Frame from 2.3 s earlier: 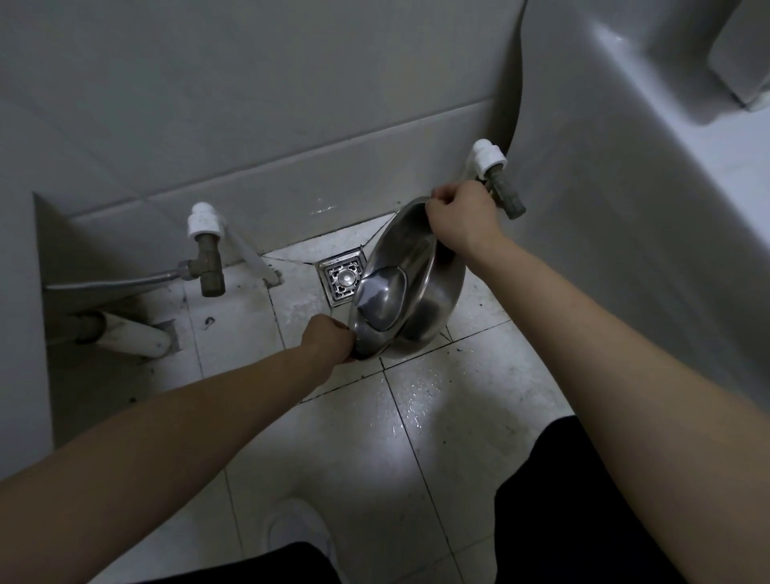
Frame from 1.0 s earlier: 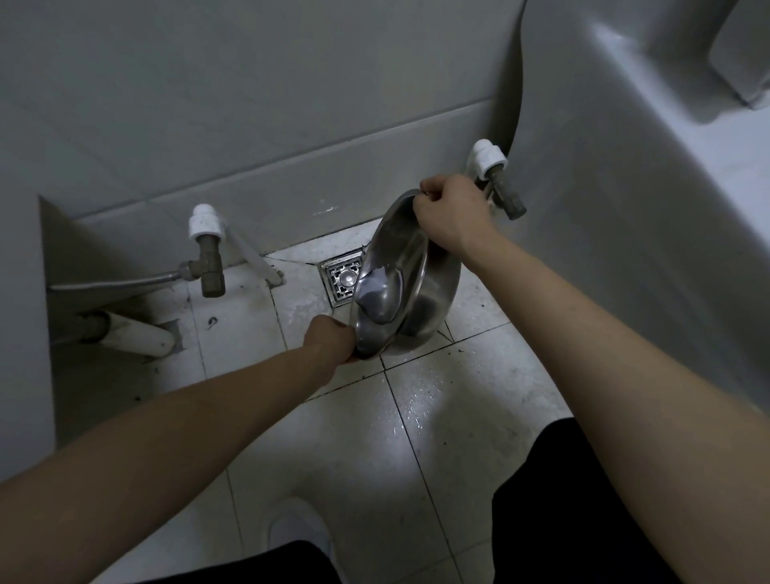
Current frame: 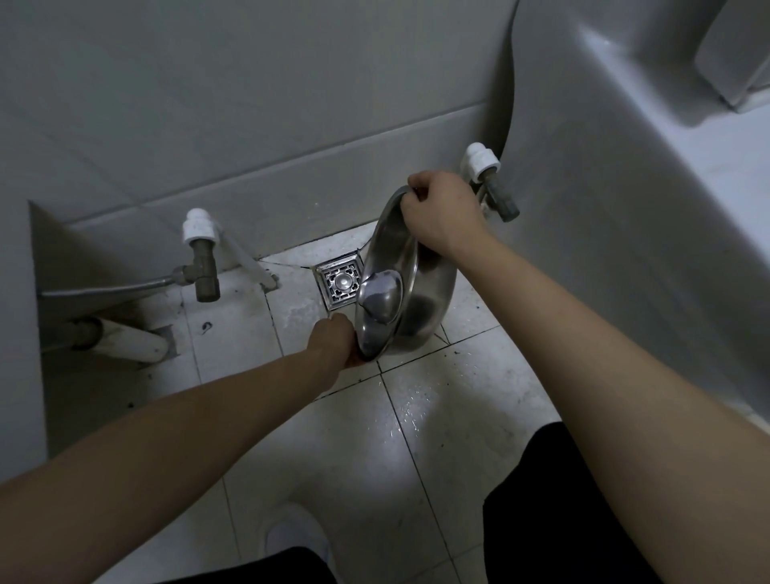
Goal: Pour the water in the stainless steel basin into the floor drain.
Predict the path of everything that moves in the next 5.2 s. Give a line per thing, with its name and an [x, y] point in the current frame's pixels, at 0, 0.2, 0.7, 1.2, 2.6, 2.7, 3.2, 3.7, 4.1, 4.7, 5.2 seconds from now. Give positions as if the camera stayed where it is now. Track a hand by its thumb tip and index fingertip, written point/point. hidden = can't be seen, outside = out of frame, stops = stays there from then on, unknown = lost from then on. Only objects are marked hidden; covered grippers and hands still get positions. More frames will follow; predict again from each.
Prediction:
stainless steel basin: [405, 277] [406, 276] [403, 274] [397, 276] [394, 280] [394, 280] [393, 280] [392, 280] [390, 277] [394, 266] [389, 259]
left hand: [343, 320]/[355, 326] [346, 320]/[353, 326] [346, 323]/[354, 328] [345, 321]/[360, 332] [348, 319]/[369, 334] [349, 319]/[369, 334] [350, 320]/[372, 334] [345, 315]/[365, 331] [334, 316]/[355, 331] [327, 309]/[326, 321] [308, 308]/[324, 320]
right hand: [416, 195]/[421, 191] [415, 192]/[419, 192] [403, 191]/[401, 185] [388, 191]/[390, 173] [369, 177]/[364, 204] [367, 177]/[364, 204] [363, 175]/[364, 205] [364, 172]/[363, 196] [375, 176]/[376, 184] [437, 187]/[421, 179] [455, 189]/[444, 176]

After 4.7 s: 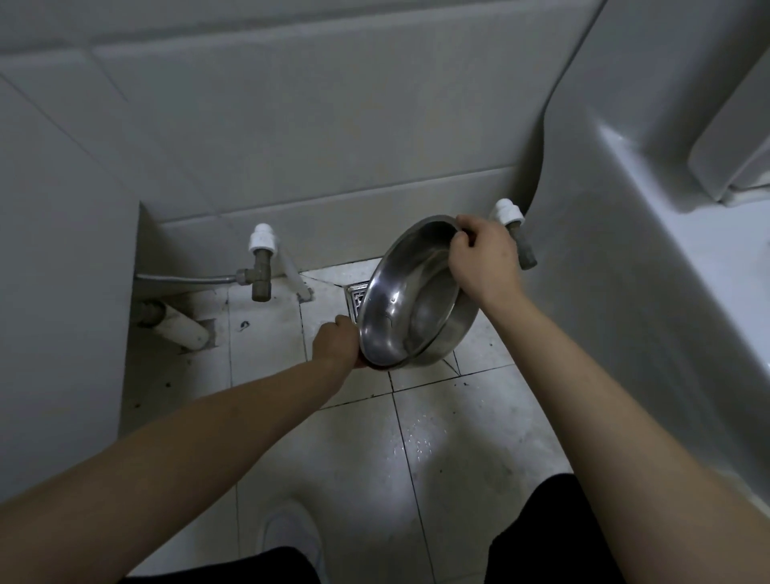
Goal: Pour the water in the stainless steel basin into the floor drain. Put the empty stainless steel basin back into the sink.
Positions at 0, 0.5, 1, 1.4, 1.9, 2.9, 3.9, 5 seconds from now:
stainless steel basin: [420, 294] [416, 288] [412, 276] [393, 264] [401, 217] hidden hidden hidden
left hand: [356, 324]/[352, 335] [339, 320]/[351, 332] [323, 294]/[331, 289] [291, 255]/[303, 254] [259, 194]/[267, 193] unknown
right hand: [466, 232]/[453, 224] [481, 236]/[473, 224] [500, 247]/[493, 233] [489, 255]/[482, 244] [539, 216]/[518, 212] unknown

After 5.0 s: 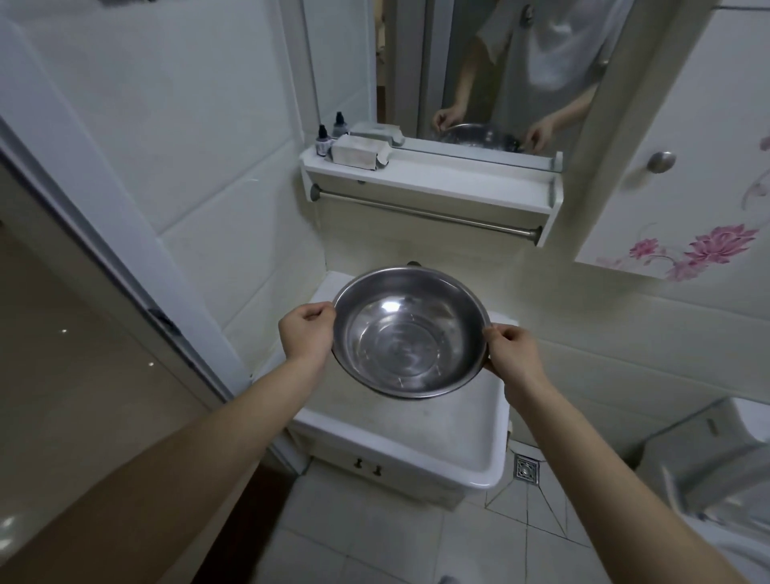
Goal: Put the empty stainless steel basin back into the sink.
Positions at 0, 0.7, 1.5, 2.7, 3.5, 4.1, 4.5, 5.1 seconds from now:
stainless steel basin: [411, 332] [395, 283] [393, 277] [375, 332] [372, 360] [376, 362] [380, 365] [385, 374]
left hand: [331, 311]/[334, 308] [323, 267]/[325, 263] [334, 254]/[337, 251] [324, 306]/[325, 303] [319, 336]/[323, 335] [326, 339]/[329, 338] [332, 343]/[335, 345] [341, 350]/[342, 354]
right hand: [487, 333]/[479, 337] [461, 282]/[453, 281] [460, 287]/[454, 289] [435, 342]/[426, 345] [426, 372]/[420, 381] [429, 377]/[422, 375] [429, 379]/[425, 376] [430, 387]/[427, 389]

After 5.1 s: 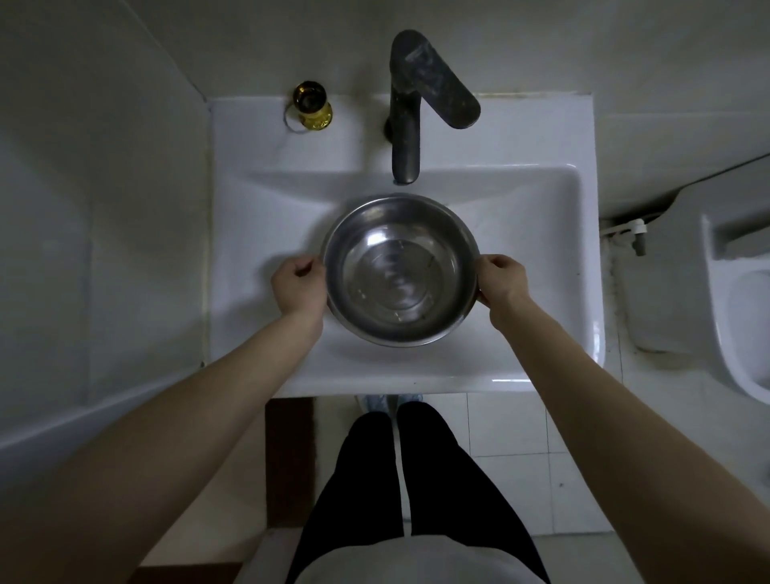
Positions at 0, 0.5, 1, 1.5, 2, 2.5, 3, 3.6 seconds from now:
right hand: [476, 269]/[469, 270] [467, 267]/[459, 268] [463, 262]/[458, 261] [466, 264]/[458, 261] [470, 262]/[460, 259] [469, 265]/[459, 261] [468, 262]/[460, 259] [462, 251]/[477, 242]

